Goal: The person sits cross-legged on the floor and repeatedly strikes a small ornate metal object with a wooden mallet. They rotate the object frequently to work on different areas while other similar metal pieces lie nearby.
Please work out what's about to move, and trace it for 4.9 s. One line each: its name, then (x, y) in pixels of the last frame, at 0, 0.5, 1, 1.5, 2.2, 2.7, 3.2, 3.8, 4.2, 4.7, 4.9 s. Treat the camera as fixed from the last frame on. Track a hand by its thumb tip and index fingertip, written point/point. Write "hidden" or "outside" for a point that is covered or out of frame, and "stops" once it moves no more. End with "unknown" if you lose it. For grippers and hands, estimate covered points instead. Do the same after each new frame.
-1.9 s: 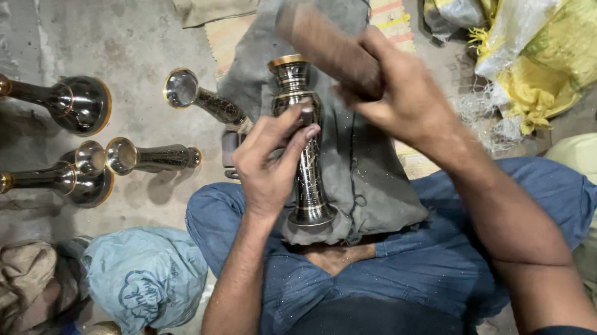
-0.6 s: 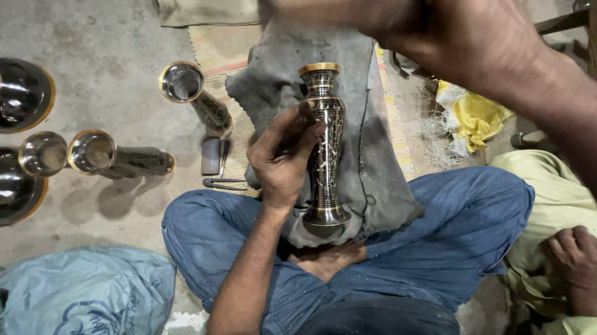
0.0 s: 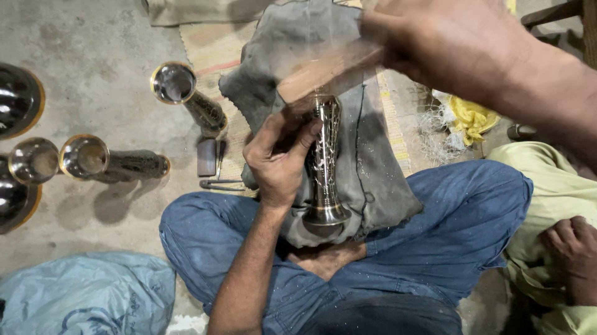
wooden mallet: (340, 67) (337, 66) (335, 18) (344, 51) (349, 76) (350, 42) (368, 65) (398, 73) (396, 65) (411, 52) (395, 73)
small metal chisel: (303, 112) (303, 112) (303, 112) (303, 109) (303, 110) (303, 111) (322, 102) (330, 99) stops
left hand: (317, 127)/(302, 108) (316, 125)/(302, 103) (317, 126)/(300, 104) (316, 126)/(301, 103) (315, 126)/(300, 104) (315, 127)/(301, 107) (326, 117)/(320, 86) stops
right hand: (379, 57)/(388, 32) (376, 58)/(382, 31) (388, 39)/(392, 33) (392, 52)/(395, 35) (391, 66)/(399, 32) (393, 64)/(396, 38) (380, 86)/(392, 65) (419, 71)/(434, 50) (412, 71)/(431, 52) (415, 85)/(429, 66) (408, 83)/(423, 65)

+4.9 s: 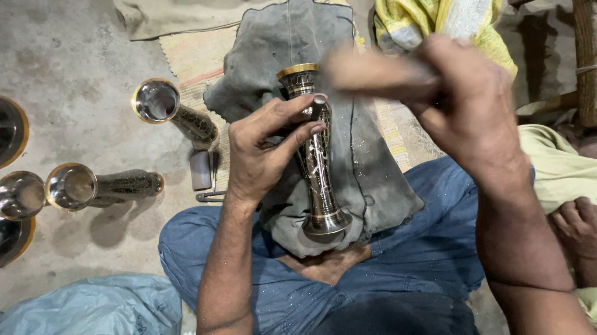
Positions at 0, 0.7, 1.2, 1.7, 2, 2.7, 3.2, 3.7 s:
wooden mallet: (384, 76) (393, 65) (495, 26) (399, 44) (367, 69) (342, 63) (331, 79) (346, 59)
small metal chisel: (317, 108) (315, 110) (310, 104) (310, 103) (310, 103) (273, 92) (303, 93) (307, 113)
slim engraved black and brass vase: (314, 153) (313, 152) (315, 151) (314, 151) (313, 150) (312, 150) (316, 153) (336, 164)
left hand: (317, 129)/(311, 98) (316, 131)/(310, 99) (315, 123)/(305, 92) (313, 123)/(304, 90) (312, 122)/(302, 90) (285, 109)/(268, 81) (311, 109)/(297, 81) (319, 117)/(296, 100)
right hand: (399, 85)/(412, 65) (395, 101)/(412, 73) (412, 51)/(430, 50) (405, 84)/(413, 62) (394, 83)/(412, 61) (335, 109)/(347, 61) (325, 115)/(323, 64) (376, 81)/(384, 42)

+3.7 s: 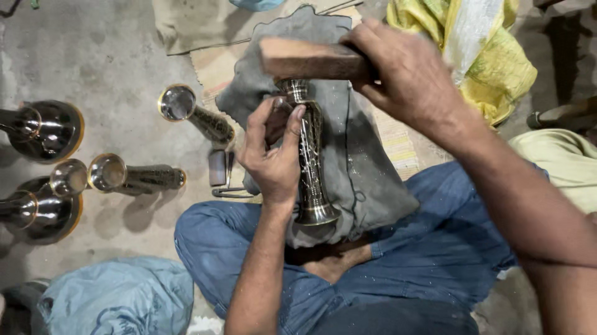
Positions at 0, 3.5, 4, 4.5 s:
wooden mallet: (322, 61) (332, 69) (331, 65) (330, 61)
left hand: (297, 111)/(275, 96) (302, 110)/(287, 96) (302, 112)/(290, 104) (304, 111)/(287, 90)
right hand: (351, 79)/(353, 44) (385, 52)/(397, 43) unknown

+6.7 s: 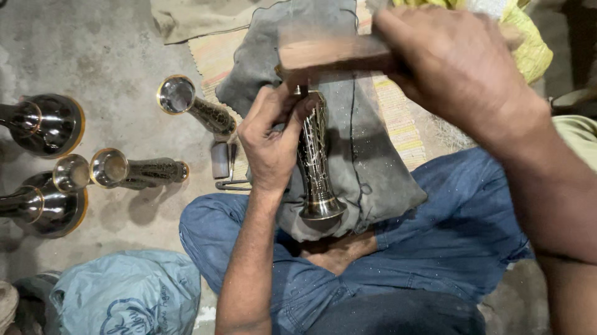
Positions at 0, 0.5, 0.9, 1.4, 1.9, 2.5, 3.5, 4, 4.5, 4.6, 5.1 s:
wooden mallet: (343, 56) (358, 27) (359, 48) (408, 2) (354, 61) (355, 50) (359, 51) (359, 59) (364, 40) (351, 58) (354, 60)
small metal chisel: (300, 93) (311, 86) (317, 86) (318, 83) (317, 92) (310, 88) (310, 87) (309, 84) (309, 82) hidden hidden
slim engraved black and brass vase: (312, 144) (314, 138) (317, 134) stops
left hand: (308, 102)/(296, 77) (311, 106)/(305, 77) (316, 102)/(312, 75) (318, 102)/(314, 71) (318, 104)/(315, 80) (312, 103)/(303, 78) (312, 99)/(307, 69) (313, 99)/(311, 70) (311, 101)/(310, 74) (312, 100)/(311, 76) (308, 100)/(306, 72)
right hand: (384, 61)/(388, 24) (378, 43)/(388, 7) (386, 34)/(388, 11) (379, 55)/(393, 28) (387, 57)/(391, 37) (388, 51)/(389, 15) (394, 51)/(398, 27) (380, 54)/(394, 31) (383, 58)/(391, 31) (381, 56)/(389, 29) (375, 60)/(389, 30)

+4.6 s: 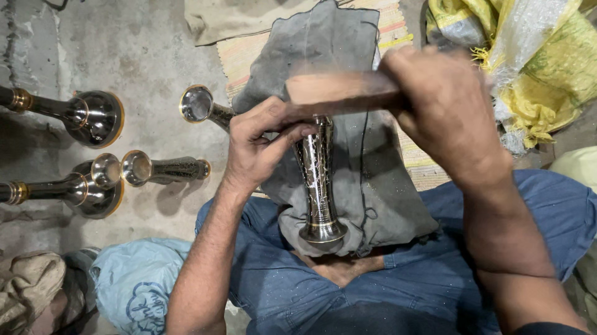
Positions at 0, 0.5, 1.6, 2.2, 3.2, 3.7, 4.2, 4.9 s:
wooden mallet: (350, 93) (354, 95) (362, 49) (445, 28) (406, 42) (358, 80) (363, 81) (367, 44)
left hand: (311, 130)/(310, 108) (308, 129)/(306, 104) (324, 124)/(314, 95) (333, 122)/(326, 91) (332, 121)/(327, 92) (331, 123)/(328, 99) (320, 126)/(315, 100) (318, 127)/(316, 103)
right hand: (384, 92)/(391, 68) (377, 95)/(391, 68) (367, 96)/(378, 53) (410, 47)/(420, 36) (387, 71)/(405, 55) (384, 73)/(396, 54) (391, 74)/(404, 59) (393, 84)/(408, 60)

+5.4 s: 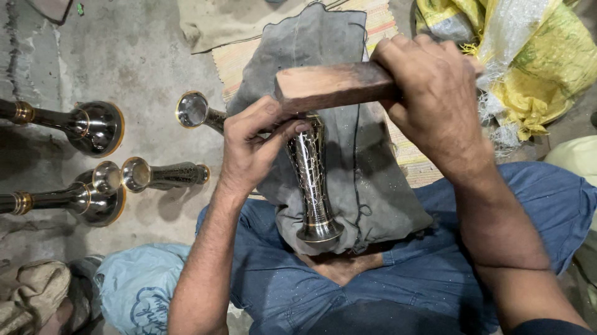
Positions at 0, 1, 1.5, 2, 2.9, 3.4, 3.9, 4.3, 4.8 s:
wooden mallet: (343, 86) (340, 51) (406, 47) (347, 78) (341, 80) (361, 48) (341, 87) (343, 54) (337, 61)
right hand: (368, 85)/(379, 63) (360, 86)/(366, 50) (385, 67)/(399, 48) (384, 72)/(390, 51) (367, 79)/(381, 61) (371, 83)/(381, 66) (380, 74)/(384, 62) (376, 85)/(385, 65) (373, 80)/(379, 55)

